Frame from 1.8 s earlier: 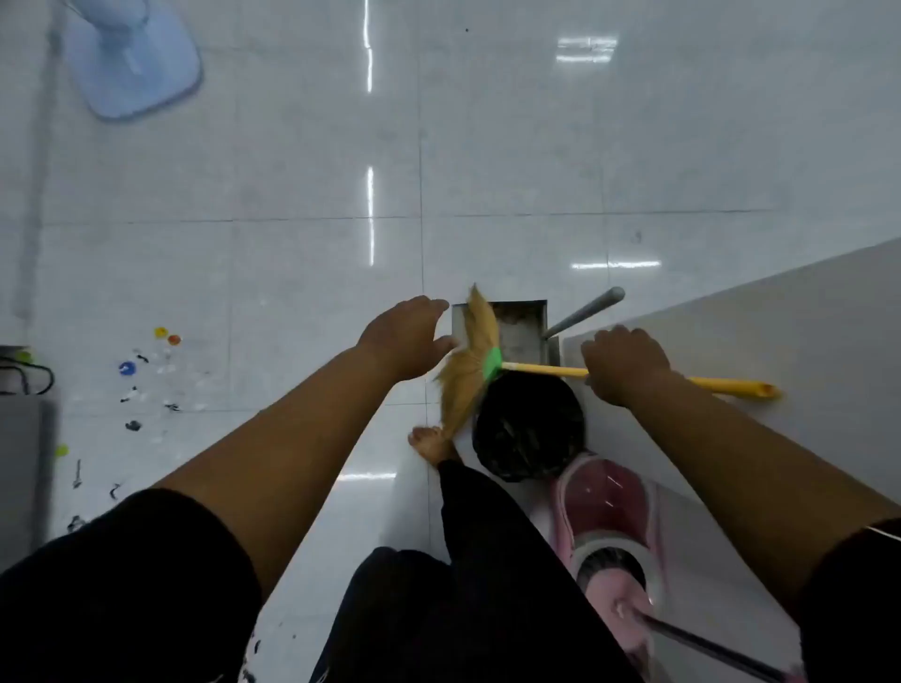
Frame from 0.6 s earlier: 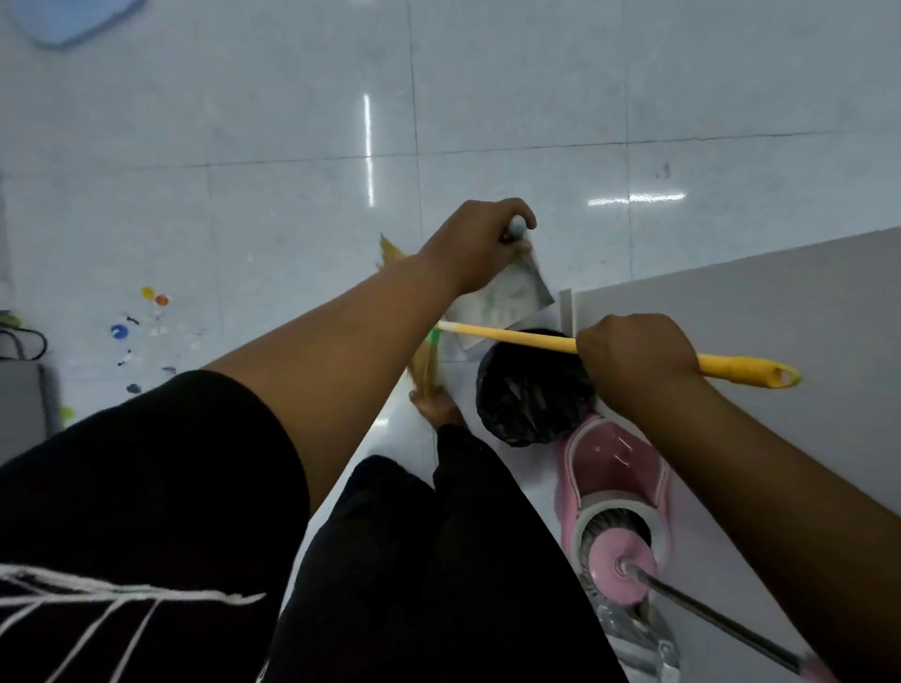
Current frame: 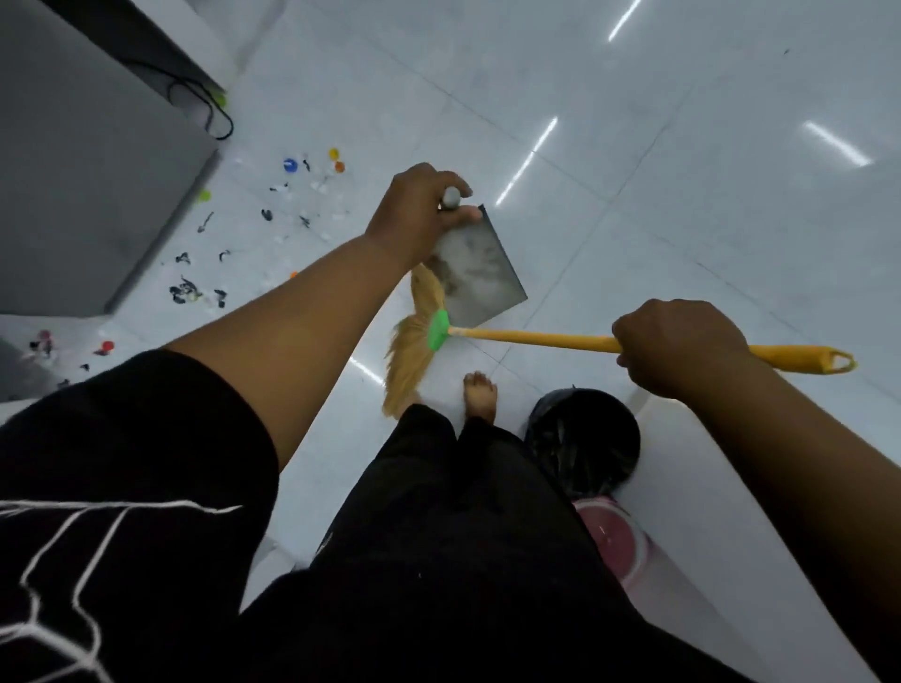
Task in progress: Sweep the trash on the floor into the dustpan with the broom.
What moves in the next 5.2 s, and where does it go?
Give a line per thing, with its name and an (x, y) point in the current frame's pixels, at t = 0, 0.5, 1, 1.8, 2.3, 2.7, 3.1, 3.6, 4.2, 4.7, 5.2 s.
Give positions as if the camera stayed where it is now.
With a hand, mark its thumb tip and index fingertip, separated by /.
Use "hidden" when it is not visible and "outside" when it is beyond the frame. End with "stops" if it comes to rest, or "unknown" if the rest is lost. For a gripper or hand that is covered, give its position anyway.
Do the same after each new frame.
straw broom with yellow handle: (528, 338) (407, 365) (393, 315) (431, 153) (399, 192) (300, 270) (213, 332) (193, 229) (254, 2) (195, 106) (148, 192)
long-handled metal dustpan: (476, 270) (311, 318) (268, 384) (291, 316) (281, 328) (251, 385) (214, 421) (189, 383) (224, 260) (231, 285) (221, 324)
dark blue bottle cap: (290, 165) (290, 165) (290, 165) (290, 165) (290, 165) (290, 165) (290, 165) (290, 165) (290, 165) (250, 191) (223, 296)
orange bottle cap: hidden hidden (277, 279) (277, 279) (277, 279) (277, 279) (210, 352) (222, 354) stops
left hand: (474, 214)/(463, 196) (215, 294)/(220, 278) (147, 350)/(138, 339) (168, 324)/(157, 317) (150, 358)/(141, 355) (117, 431)/(109, 432) (59, 481)/(51, 482) (11, 413)/outside (71, 276)/(63, 272) (100, 319)/(93, 324) (91, 362)/(85, 369)
right hand: (625, 352)/(637, 351) (493, 332)/(501, 319) (467, 273)/(460, 271) (528, 156)/(531, 145) (443, 181)/(453, 189) (342, 256)/(352, 261) (275, 306)/(284, 305) (271, 186)/(262, 180) outside (221, 86)/(237, 92) (185, 134)/(198, 139)

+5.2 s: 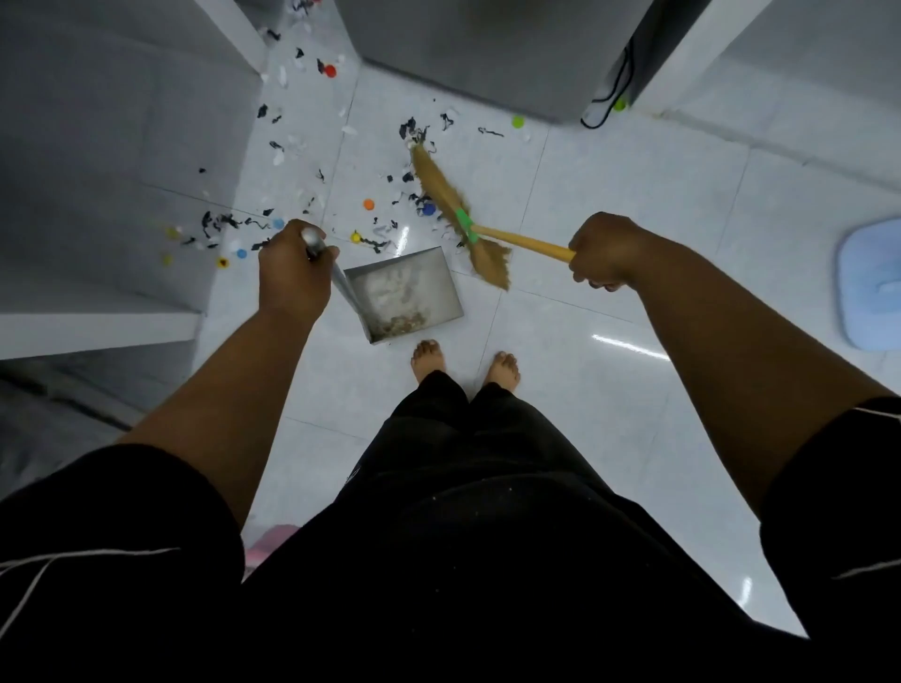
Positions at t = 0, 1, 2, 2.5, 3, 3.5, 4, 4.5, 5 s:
straw broom with yellow handle: (514, 239) (717, 158) (598, 136) (665, 171) (794, 115) (745, 109) (789, 111) (571, 164) (557, 216)
long-handled metal dustpan: (405, 293) (497, 217) (485, 216) (512, 208) (559, 190) (570, 175) (538, 193) (466, 248) (386, 317)
green bottle cap: (517, 121) (517, 121) (435, 102) (393, 150) stops
green bottle cap: (621, 103) (621, 103) (621, 103) (621, 103) (623, 106) (625, 111) (630, 119) (473, 166) (408, 200)
black and white paper scraps: (412, 132) (412, 132) (444, 122) (406, 129) stops
left hand: (329, 247)/(319, 241) (414, 170)/(408, 165) (411, 173)/(404, 167) (441, 149)/(433, 144) (492, 125)/(486, 118) (495, 126)/(490, 120) (460, 152)/(455, 145) (386, 234)/(375, 229) (305, 332)/(296, 332)
right hand: (583, 273)/(581, 275) (786, 193)/(787, 202) (695, 161)/(678, 140) (780, 192)/(758, 182) (891, 150)/(889, 161) (627, 206)/(625, 188) (895, 108)/outside (648, 161)/(651, 173) (622, 191)/(628, 208)

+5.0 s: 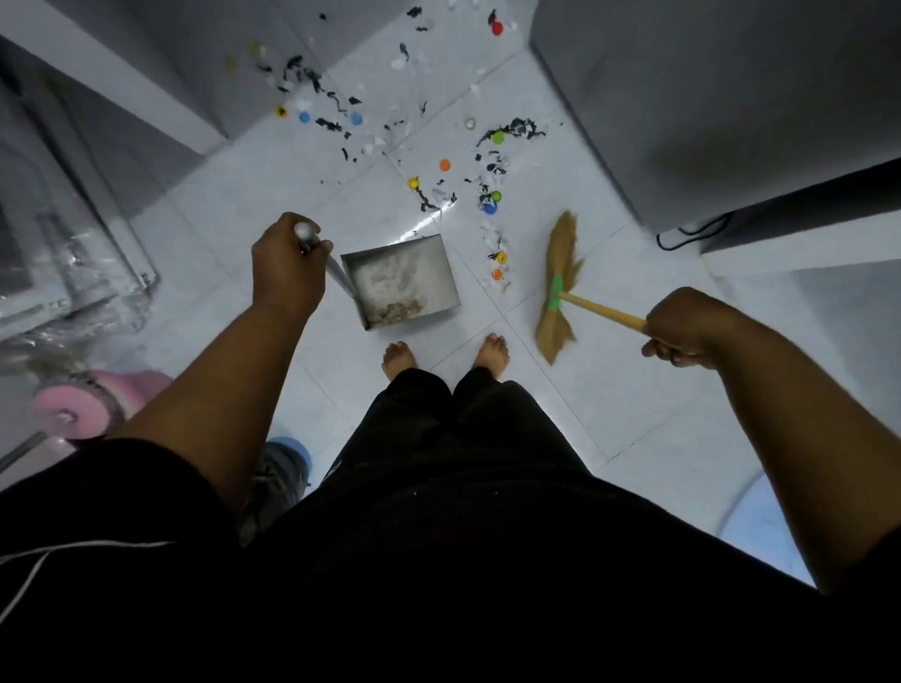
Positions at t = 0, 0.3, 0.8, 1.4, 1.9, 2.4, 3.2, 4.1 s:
straw broom with yellow handle: (598, 308) (519, 279) (462, 239) (343, 303) (362, 296) (264, 269) (142, 432) (289, 211)
long-handled metal dustpan: (401, 282) (350, 297) (303, 317) (207, 374) (185, 406) (174, 414) (218, 480) (208, 391)
dark blue bottle cap: (489, 207) (489, 207) (374, 188) (415, 173) stops
yellow bottle cap: (501, 256) (474, 240) (427, 212) stops
orange bottle cap: (445, 165) (445, 165) (371, 163) (413, 146) stops
green bottle cap: (496, 196) (496, 196) (394, 171) (412, 159) stops
left hand: (323, 243)/(315, 236) (266, 264)/(257, 257) (205, 292)/(198, 287) (98, 371)/(84, 367) (47, 422)/(44, 414) (62, 453)/(63, 448) (177, 535)/(176, 535) (155, 424)/(151, 424)
right hand: (663, 329)/(656, 345) (570, 294)/(562, 303) (537, 262)/(534, 273) (445, 288)/(432, 285) (440, 296)/(444, 294) (364, 247)/(359, 236) (182, 389)/(193, 395) (351, 201)/(367, 206)

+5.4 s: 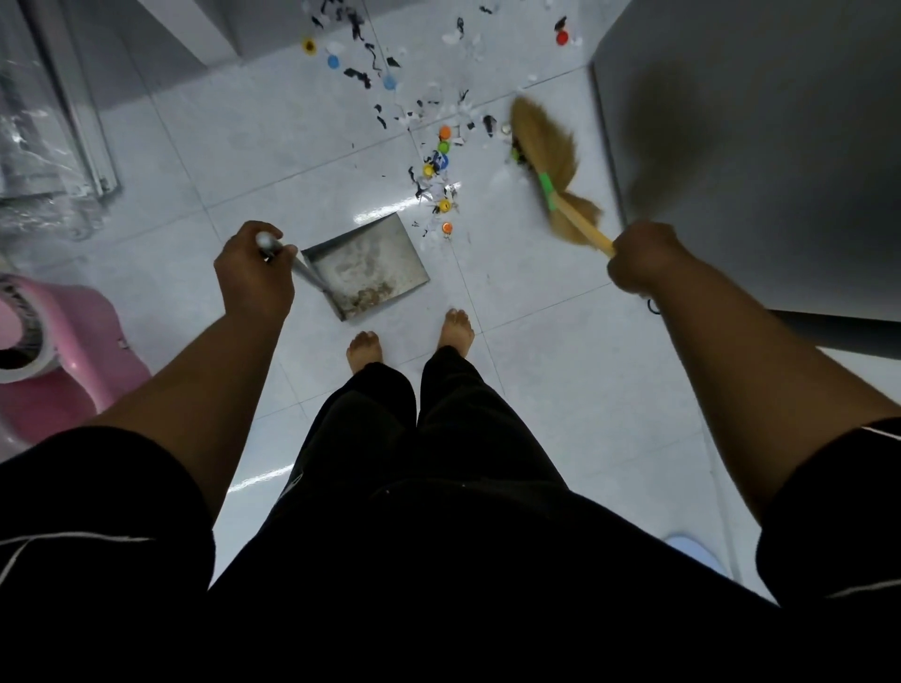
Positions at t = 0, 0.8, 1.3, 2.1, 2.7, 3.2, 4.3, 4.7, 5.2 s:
straw broom with yellow handle: (574, 215) (564, 231) (519, 262) (458, 306) (473, 271) (446, 273) (391, 273) (399, 252) (392, 222)
long-handled metal dustpan: (366, 266) (361, 256) (348, 251) (317, 277) (290, 279) (275, 287) (241, 309) (222, 303) (230, 252)
dark blue bottle cap: (441, 162) (441, 162) (342, 163) (362, 152) stops
yellow bottle cap: (443, 206) (443, 206) hidden hidden hidden (378, 271) (359, 268) (351, 267) (375, 208)
green bottle cap: (517, 152) (466, 161) hidden hidden hidden hidden hidden hidden hidden
yellow bottle cap: (429, 169) (429, 169) (318, 127) (338, 112) stops
black and white paper scraps: (493, 130) (442, 173) (365, 239) (331, 270) (307, 271) (294, 274) (261, 293) (246, 287) (252, 241)
left hand: (290, 247)/(281, 239) (282, 232)/(282, 221) (275, 217)/(273, 204) (236, 246)/(236, 236) (208, 262)/(200, 254) (184, 275)/(179, 267) (144, 310)/(135, 300) (85, 309)/(76, 302) (38, 251)/(27, 251)
right hand: (621, 261)/(629, 256) (626, 282)/(628, 266) (631, 327)/(621, 294) (569, 358)/(557, 331) (547, 307)/(547, 296) (581, 318)/(569, 286) (514, 301)/(499, 267) (513, 283)/(502, 254) (517, 258)/(507, 225)

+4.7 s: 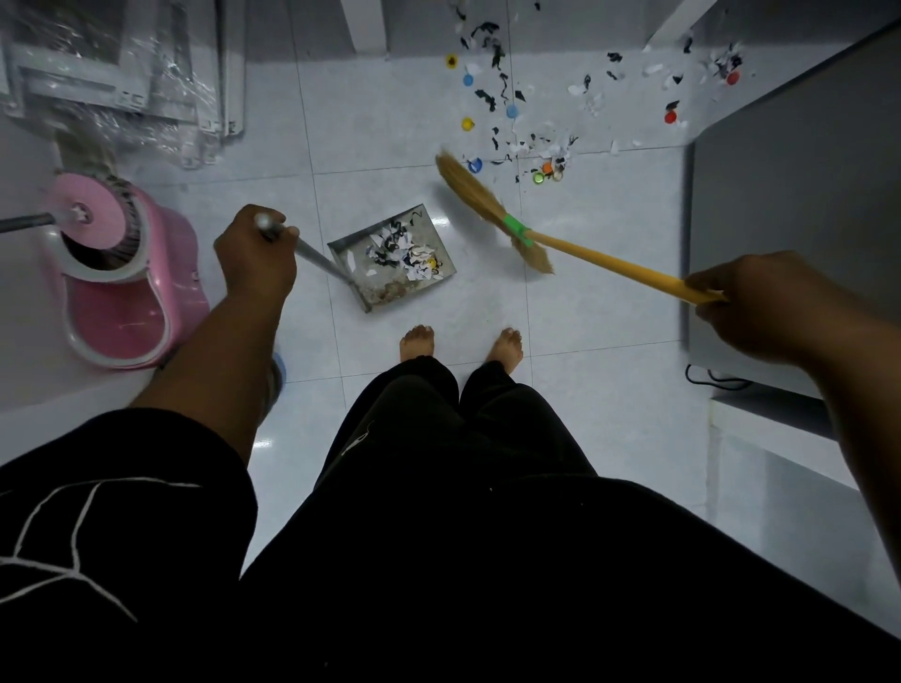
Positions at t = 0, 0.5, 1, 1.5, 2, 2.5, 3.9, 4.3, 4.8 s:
straw broom with yellow handle: (588, 255) (591, 228) (619, 174) (626, 167) (476, 159) (525, 164) outside outside outside
long-handled metal dustpan: (393, 258) (437, 215) (432, 199) (420, 179) (310, 256) (317, 250) (421, 3) outside outside
yellow bottle cap: (434, 263) (470, 211) (439, 192) (414, 185) (304, 262) (314, 252) outside outside outside
black and white paper scraps: (401, 251) (436, 211) (416, 202) (396, 191) (290, 270) (298, 265) (396, 10) outside outside
left hand: (285, 230)/(279, 221) (292, 169)/(281, 166) (329, 176)/(319, 175) (317, 162)/(306, 160) (184, 269)/(176, 271) (186, 278)/(180, 282) outside outside outside
right hand: (702, 304)/(686, 279) (714, 284)/(701, 256) (769, 242)/(760, 200) (759, 223)/(746, 195) (597, 166)/(584, 160) (617, 162)/(619, 174) outside outside outside

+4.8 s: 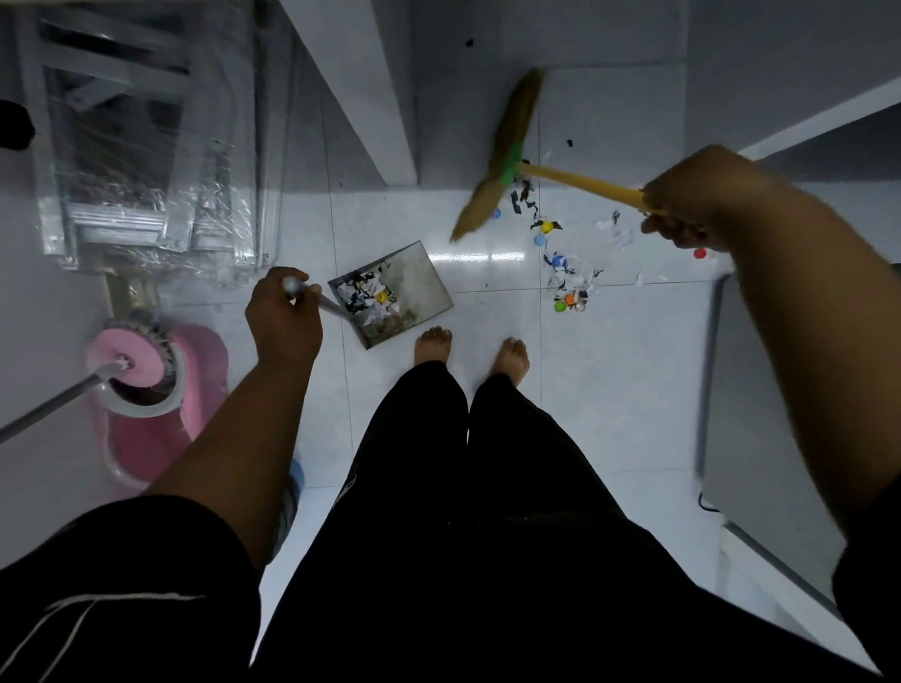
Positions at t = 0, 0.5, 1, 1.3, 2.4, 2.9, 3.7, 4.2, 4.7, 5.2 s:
straw broom with yellow handle: (566, 177) (555, 74) (550, 116) (594, 213) (523, 146) (584, 148) (538, 97) (594, 131) (542, 31) (606, 232)
long-handled metal dustpan: (390, 294) (431, 269) (463, 235) (469, 237) (461, 230) (467, 226) (465, 210) (475, 217) (479, 199) (479, 216)
yellow bottle cap: (383, 296) (424, 272) (455, 237) (462, 240) (452, 232) (459, 227) (457, 210) (468, 219) (473, 200) (473, 217)
light blue bottle cap: (496, 214) (541, 236) stops
black and white paper scraps: (366, 293) (409, 271) (441, 236) (447, 240) (440, 233) (448, 228) (448, 211) (458, 220) (464, 200) (462, 218)
left hand: (311, 288)/(305, 281) (352, 267)/(344, 260) (397, 245)/(392, 236) (404, 242)/(399, 232) (406, 193)/(396, 180) (407, 197)/(398, 163) (405, 173)/(394, 138) (412, 184)/(408, 156) (415, 173)/(412, 139) (412, 177)/(406, 146)
right hand: (652, 199)/(651, 213) (655, 113)/(639, 114) (595, 164)/(584, 173) (657, 283)/(644, 294) (572, 225)/(568, 236) (642, 249)/(634, 240) (582, 162)/(579, 174) (636, 231)/(626, 221) (561, 85)/(564, 101) (657, 329)/(646, 314)

